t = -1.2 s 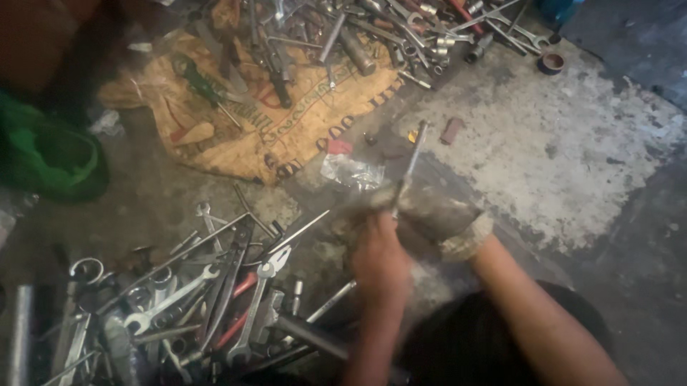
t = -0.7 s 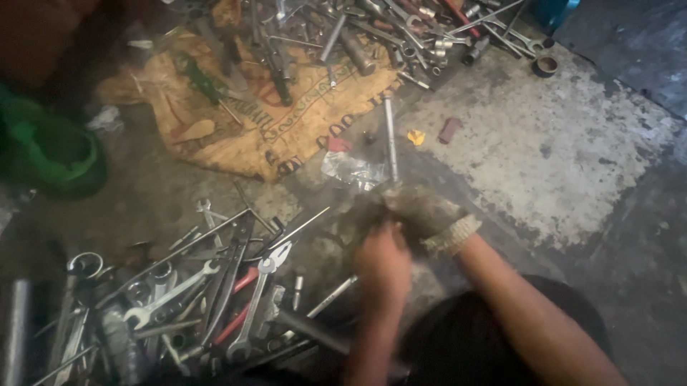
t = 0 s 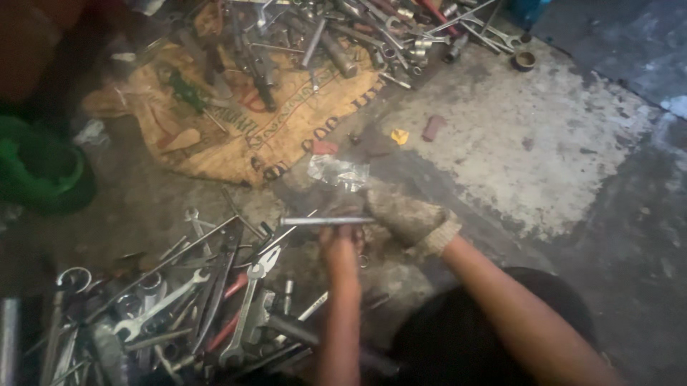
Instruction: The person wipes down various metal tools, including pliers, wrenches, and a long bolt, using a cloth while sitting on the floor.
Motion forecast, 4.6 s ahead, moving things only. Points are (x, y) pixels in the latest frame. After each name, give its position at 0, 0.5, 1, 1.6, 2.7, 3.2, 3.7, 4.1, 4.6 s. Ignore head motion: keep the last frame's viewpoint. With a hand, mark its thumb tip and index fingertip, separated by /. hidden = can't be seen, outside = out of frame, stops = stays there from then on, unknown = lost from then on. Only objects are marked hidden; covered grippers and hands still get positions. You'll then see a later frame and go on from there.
long metal bolt: (338, 221) (349, 212) (335, 208) (340, 201) (366, 208) (380, 194) (397, 191) (388, 193) (392, 185)
dirty grey-brown cloth: (408, 220) (419, 216) (428, 203) (422, 194) (427, 205) (441, 187) (449, 186) (439, 188) (441, 183)
left hand: (349, 211)/(356, 214) (334, 210)/(333, 195) (323, 213)/(323, 205) (332, 208)/(332, 199) (369, 211)/(368, 202) (371, 208)/(367, 200) (368, 218)/(374, 212) (361, 216)/(364, 206) (374, 214)/(371, 207)
right hand: (383, 221)/(371, 190) (406, 222)/(381, 203) (404, 168)/(401, 160) (415, 189)/(406, 158) (412, 216)/(403, 180) (419, 192)/(414, 151) (447, 139)/(437, 120) (414, 173)/(405, 155) (429, 143)/(419, 142)

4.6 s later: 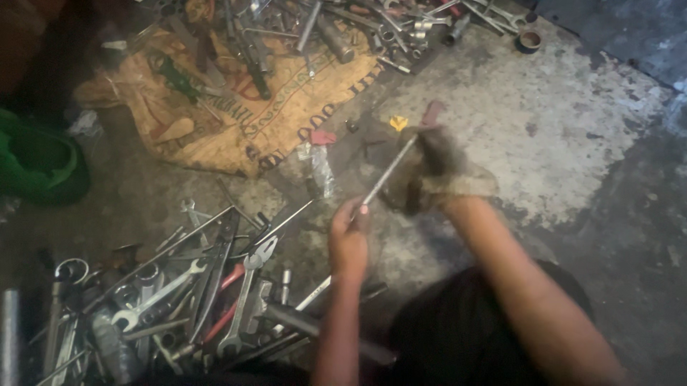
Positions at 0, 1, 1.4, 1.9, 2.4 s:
long metal bolt: (385, 176) (367, 166) (400, 167) (397, 164) (414, 203)
dirty grey-brown cloth: (436, 174) (376, 207) (402, 183) (405, 178) (411, 175)
left hand: (365, 206)/(363, 198) (366, 210)/(362, 207) (392, 212)/(386, 208) (388, 214)/(385, 214) (388, 236)/(377, 240)
right hand: (423, 133)/(413, 131) (373, 213)/(366, 199) (402, 192)/(398, 167) (405, 182)/(399, 176) (444, 148)/(437, 141)

